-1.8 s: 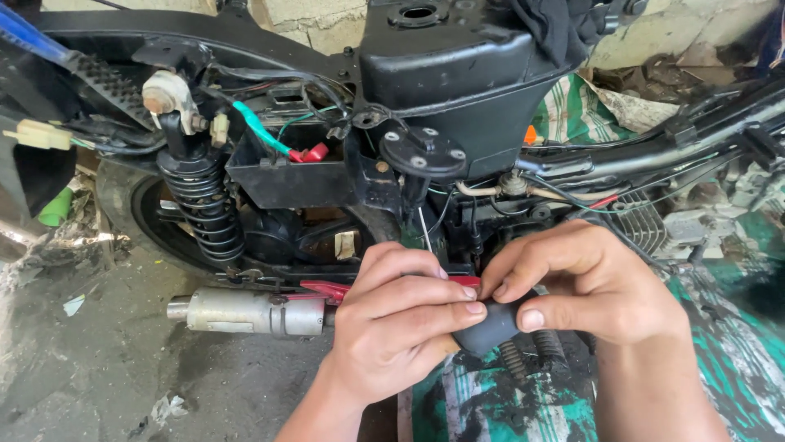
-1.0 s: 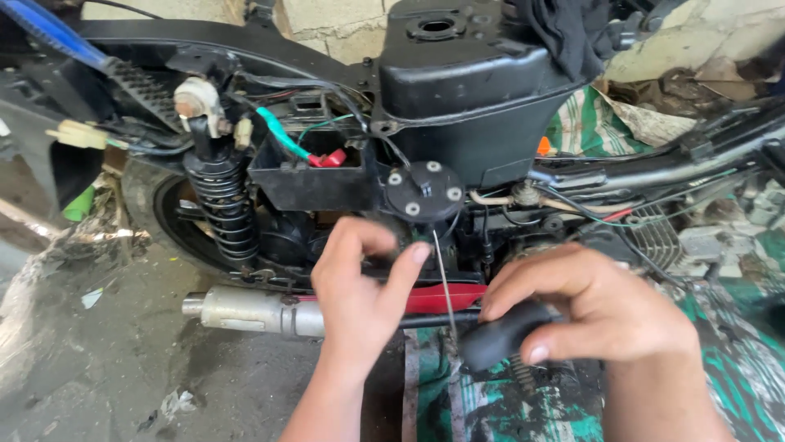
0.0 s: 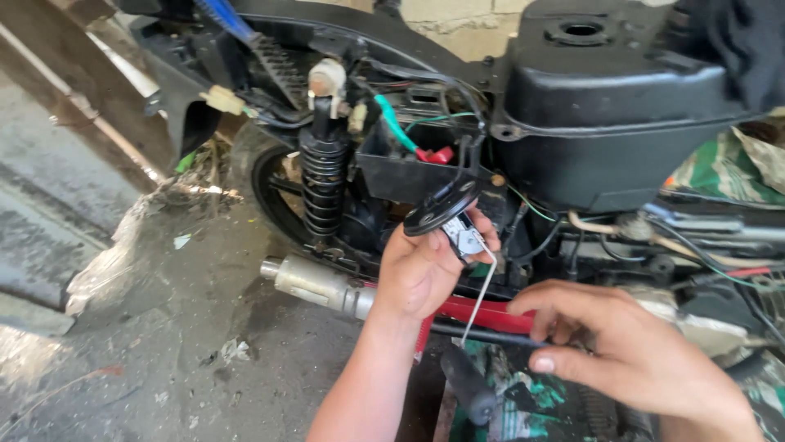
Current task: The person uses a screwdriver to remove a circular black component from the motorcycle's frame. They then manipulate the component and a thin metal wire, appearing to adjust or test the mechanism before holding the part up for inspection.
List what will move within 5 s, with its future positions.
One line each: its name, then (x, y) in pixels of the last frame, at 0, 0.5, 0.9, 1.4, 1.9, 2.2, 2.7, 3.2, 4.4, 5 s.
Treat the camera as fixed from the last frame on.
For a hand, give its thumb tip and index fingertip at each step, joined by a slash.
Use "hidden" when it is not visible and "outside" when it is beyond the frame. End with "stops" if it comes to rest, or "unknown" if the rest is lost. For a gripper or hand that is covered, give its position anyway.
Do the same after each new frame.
fuel level sender with round black plate, wire arm and float: (459, 231) (469, 238) (472, 238) (459, 237) (468, 239) (473, 242) (463, 241) (470, 245) (468, 241) (494, 250)
left hand: (438, 237)/(473, 205) (450, 245)/(486, 216) (459, 252)/(491, 225) (441, 246)/(479, 212) (447, 251)/(483, 215) (453, 253)/(490, 220) (441, 250)/(476, 214) (447, 254)/(488, 230) (448, 251)/(483, 220) (500, 255)/(513, 250)
right hand: (528, 361)/(507, 317) outside/(442, 357) (440, 423)/(399, 353) (457, 434)/(411, 370) (519, 413)/(500, 359) (473, 440)/(421, 359) (525, 417)/(513, 373) outside/(422, 356) (565, 386)/(539, 315) (532, 401)/(524, 308)

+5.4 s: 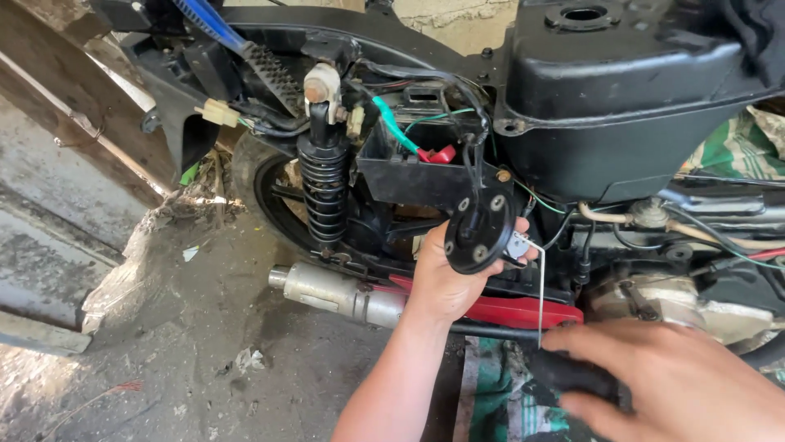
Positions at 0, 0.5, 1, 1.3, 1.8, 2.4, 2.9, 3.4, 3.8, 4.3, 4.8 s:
fuel level sender with round black plate, wire arm and float: (500, 243) (495, 227) (563, 177) (584, 187) (594, 141) (601, 97) (610, 93) (624, 90) (612, 90) (610, 94) (591, 98)
left hand: (505, 265)/(503, 245) (480, 232)/(498, 214) (557, 150)/(547, 173) (581, 144)/(571, 170) (592, 109)/(588, 140) (598, 77)/(598, 111) (564, 136)/(577, 60) (590, 106)/(637, 71) (593, 107)/(620, 65) (570, 98)/(635, 47) (565, 103)/(594, 67)
right hand: (570, 403)/(540, 343) outside/(493, 388) outside/(634, 320) outside outside outside outside outside outside (640, 35)/(642, 41) (623, 70)/(613, 75)

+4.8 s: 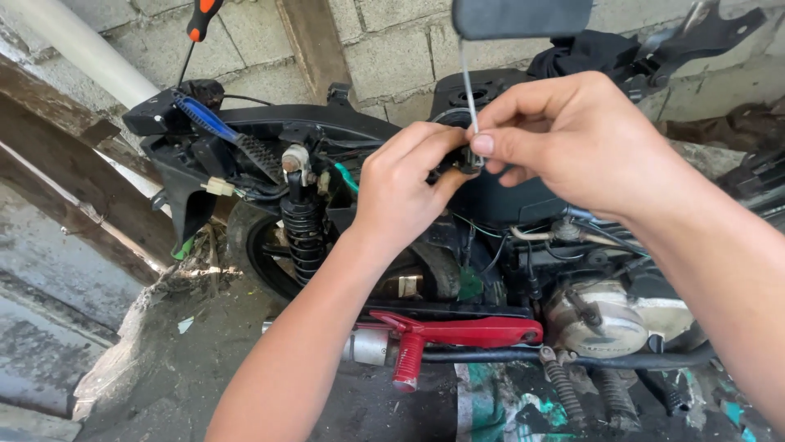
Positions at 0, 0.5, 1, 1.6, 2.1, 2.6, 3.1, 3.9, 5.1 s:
fuel level sender with round black plate, wire arm and float: (466, 157) (464, 157) (459, 152) (460, 170) (453, 148) (455, 148) (460, 164) (454, 155) (441, 177)
left hand: (459, 161)/(465, 138) (456, 161)/(466, 135) (441, 155)/(452, 132) (449, 161)/(447, 145) (454, 157)/(457, 145) (456, 157)/(458, 145) (445, 153)/(448, 156) (444, 159)/(455, 139) (430, 163)/(437, 160)
right hand: (474, 141)/(469, 144) (482, 173)/(474, 168) (507, 179)/(497, 169) (487, 199)/(476, 184) (492, 190)/(478, 173) (477, 196)/(474, 169) (478, 189)/(474, 166) (482, 166)/(466, 159) (460, 198)/(460, 169)

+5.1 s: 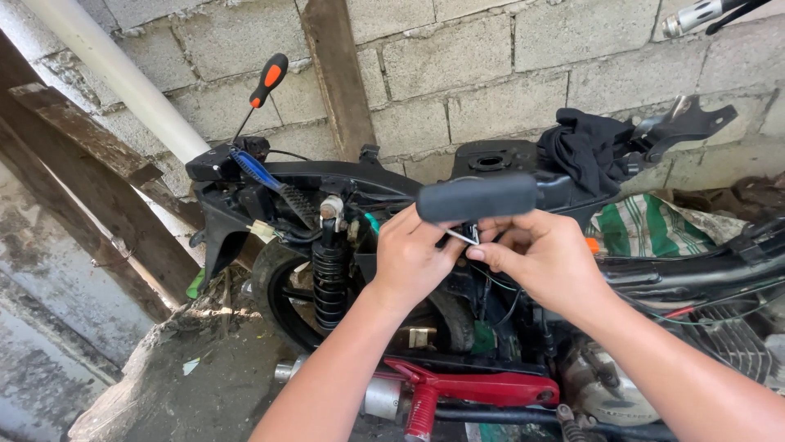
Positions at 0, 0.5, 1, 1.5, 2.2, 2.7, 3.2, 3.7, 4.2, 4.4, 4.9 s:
fuel level sender with round black plate, wire arm and float: (464, 233) (473, 224) (471, 223) (470, 223) (448, 275) (434, 295) (440, 299) (437, 306) stops
left hand: (454, 221)/(462, 219) (465, 225)/(477, 212) (465, 227)/(475, 210) (467, 229)/(476, 210) (445, 284)/(443, 276) (453, 298)/(421, 304) (417, 310)/(419, 299) (422, 316)/(416, 305) (420, 316)/(419, 298) (421, 316)/(421, 296) (420, 316)/(422, 290)
right hand: (480, 253)/(480, 228) (490, 225)/(481, 227) (480, 216)/(475, 228) (480, 220)/(478, 232) (449, 325)/(449, 291) (451, 333)/(459, 299) (458, 329)/(457, 308) (456, 335)/(458, 319) (457, 336)/(463, 322) (462, 332)/(468, 327) (465, 330)/(464, 328)

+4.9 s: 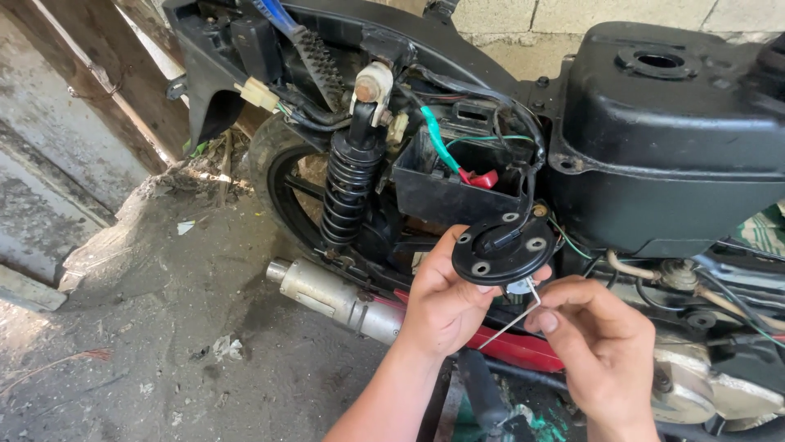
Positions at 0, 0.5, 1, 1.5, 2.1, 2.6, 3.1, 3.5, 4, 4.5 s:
fuel level sender with round black plate, wire arm and float: (513, 273) (509, 275) (511, 280) (501, 278) (482, 263) (477, 256) (469, 249) (447, 234) (429, 223) (419, 219)
left hand: (490, 282)/(496, 242) (483, 283)/(493, 248) (499, 297)/(510, 246) (489, 288)/(510, 252) (476, 285)/(498, 213) (477, 279)/(504, 245) (465, 271)/(498, 241) (450, 264)/(474, 227) (425, 242)/(454, 215) (414, 235)/(443, 206)
right hand: (542, 311)/(540, 306) (528, 312)/(527, 318) (522, 325)/(518, 323) (510, 324)/(499, 333) (496, 329)/(484, 311) (508, 338)/(488, 313) (517, 347)/(492, 316) (519, 352)/(494, 315) (522, 361)/(498, 313) (525, 359)/(497, 313)

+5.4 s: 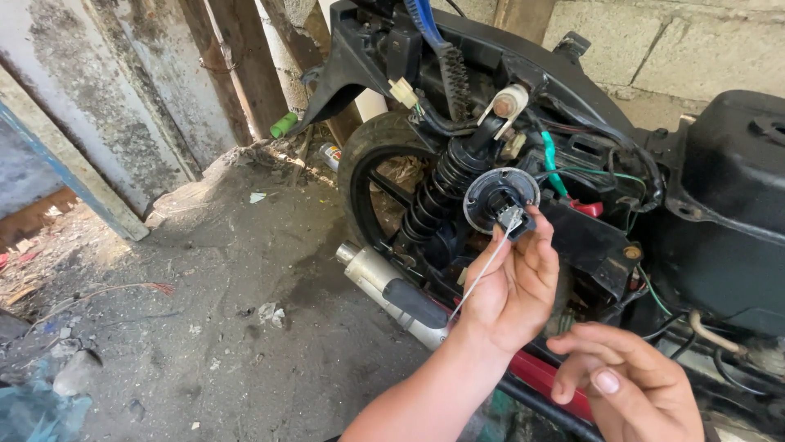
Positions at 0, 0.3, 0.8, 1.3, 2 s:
left hand: (501, 230)/(528, 209) (506, 233)/(534, 210) (504, 232)/(537, 213) (502, 228)/(541, 211) (493, 224)/(548, 214)
right hand: (601, 376)/(579, 326) (576, 410)/(553, 337) outside/(511, 365) outside/(507, 371) outside/(508, 376)

